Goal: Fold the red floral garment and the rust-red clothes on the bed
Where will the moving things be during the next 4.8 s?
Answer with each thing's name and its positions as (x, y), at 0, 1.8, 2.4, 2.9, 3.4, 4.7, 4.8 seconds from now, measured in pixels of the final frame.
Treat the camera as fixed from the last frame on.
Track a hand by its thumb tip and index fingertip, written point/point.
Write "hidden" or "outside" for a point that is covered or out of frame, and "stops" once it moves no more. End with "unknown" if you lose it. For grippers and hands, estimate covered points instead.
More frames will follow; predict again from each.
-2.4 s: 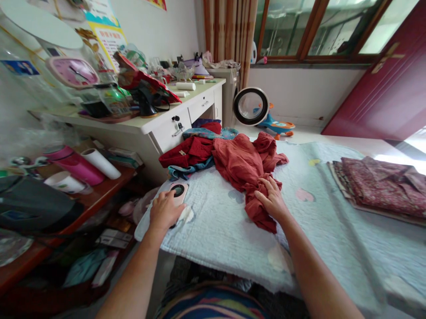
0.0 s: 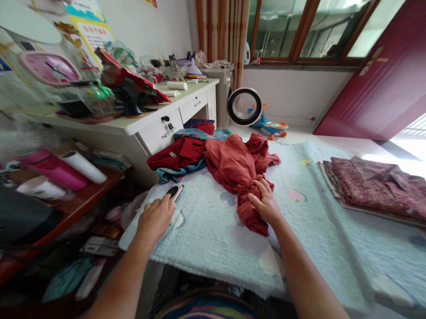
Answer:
white smartphone with round black camera: (169, 198) (159, 208) stops
rust-red button-up shirt: (240, 170) (238, 172) (241, 183) (251, 189) (252, 189) (245, 192) (243, 192)
left hand: (172, 204)/(169, 197) (235, 190)/(235, 192) (216, 183)/(218, 179) (209, 161)/(211, 156) (219, 189)/(222, 181) unknown
right hand: (248, 194)/(250, 182) (272, 191)/(272, 173) (274, 200)/(268, 198) (300, 185)/(304, 177) (288, 208)/(288, 188) (246, 241)/(234, 215) (254, 231)/(242, 216)

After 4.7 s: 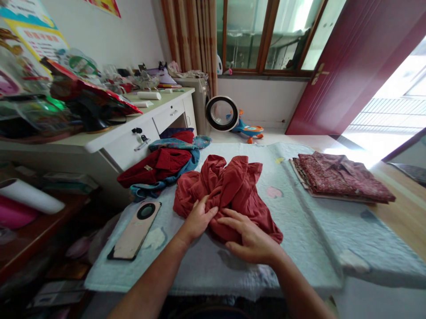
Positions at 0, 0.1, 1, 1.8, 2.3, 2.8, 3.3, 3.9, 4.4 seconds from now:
rust-red button-up shirt: (226, 197) (225, 197) (218, 217) (220, 228) (247, 204) (238, 214) (242, 204) (231, 205) (231, 203)
right hand: (231, 246)/(217, 222) (236, 235)/(224, 221) (251, 179)/(251, 178) (210, 189)/(202, 181) (269, 165)/(276, 150) (263, 187)/(265, 177) (271, 180)/(272, 169) (278, 195)/(281, 188) (274, 198)/(274, 192)

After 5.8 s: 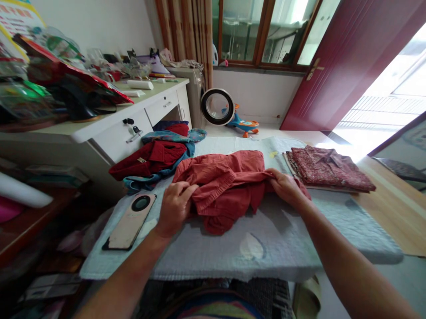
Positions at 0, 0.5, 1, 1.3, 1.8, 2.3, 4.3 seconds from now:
rust-red button-up shirt: (225, 186) (231, 196) (236, 197) (236, 197) (236, 197) (236, 198) (244, 202)
left hand: (192, 194)/(199, 185) (148, 183)/(158, 181) (194, 164)/(195, 166) (195, 173)/(196, 171) (199, 170)/(193, 175) (201, 179)/(200, 178) (200, 174)/(200, 168)
right hand: (270, 180)/(263, 175) (276, 217)/(281, 217) (260, 161)/(261, 159) (264, 168)/(263, 167) (262, 176)/(264, 179) (258, 178)/(256, 179) unknown

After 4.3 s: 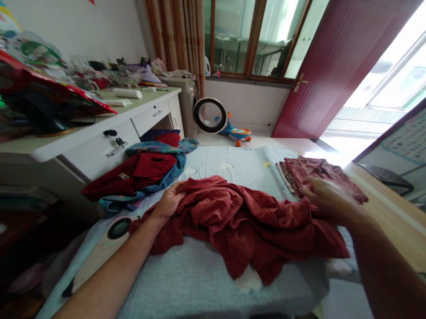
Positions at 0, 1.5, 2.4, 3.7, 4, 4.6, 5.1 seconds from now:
rust-red button-up shirt: (238, 221) (230, 191) (238, 178) (239, 191) (238, 199) (232, 202) (222, 205)
left hand: (190, 192)/(191, 183) (208, 142)/(206, 141) (179, 189)/(187, 176) (182, 184)/(191, 171) (208, 227)/(209, 196) (168, 212)/(171, 203) (154, 229)/(158, 213)

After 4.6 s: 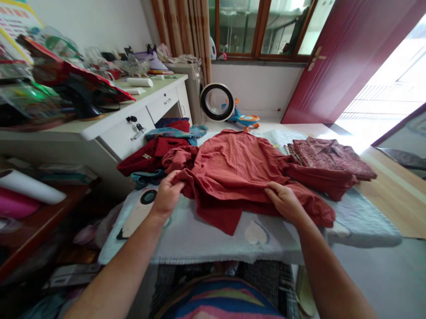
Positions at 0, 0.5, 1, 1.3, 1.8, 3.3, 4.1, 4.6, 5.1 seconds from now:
left hand: (187, 181)/(189, 175) (178, 194)/(179, 183) (176, 215)/(180, 209) (178, 214)/(181, 213) (174, 215)/(178, 210) (206, 219)/(217, 210) (252, 225)/(250, 215) (250, 208)/(254, 209) (241, 222)/(256, 209)
right hand: (265, 189)/(262, 192) (250, 177)/(249, 175) (225, 207)/(223, 204) (199, 214)/(198, 216) (194, 213)/(190, 215) (283, 212)/(274, 203) (303, 181)/(300, 179) (326, 206)/(323, 201) (336, 200)/(334, 196)

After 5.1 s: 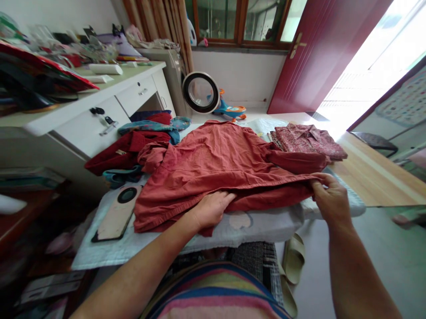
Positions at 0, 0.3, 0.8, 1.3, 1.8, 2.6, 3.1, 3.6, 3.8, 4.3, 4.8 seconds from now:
rust-red button-up shirt: (220, 168) (220, 169) (222, 171) (223, 172) (222, 177) stops
left hand: (225, 209)/(238, 196) (228, 204)/(240, 199) (224, 219)/(226, 215) (212, 223)/(219, 220) (218, 217)/(223, 212) (227, 238)/(227, 239) (229, 189)/(235, 188) (236, 168)/(241, 162) (263, 190)/(270, 187) (274, 192)/(278, 186) (264, 196)/(269, 198)
right hand: (310, 180)/(309, 176) (306, 189)/(302, 183) (261, 212)/(256, 211) (238, 215)/(232, 207) (230, 242)/(230, 237) (272, 206)/(266, 196) (290, 177)/(285, 175) (279, 187)/(274, 191) (282, 189)/(275, 182) (284, 185)/(280, 187) (298, 191)/(288, 184)

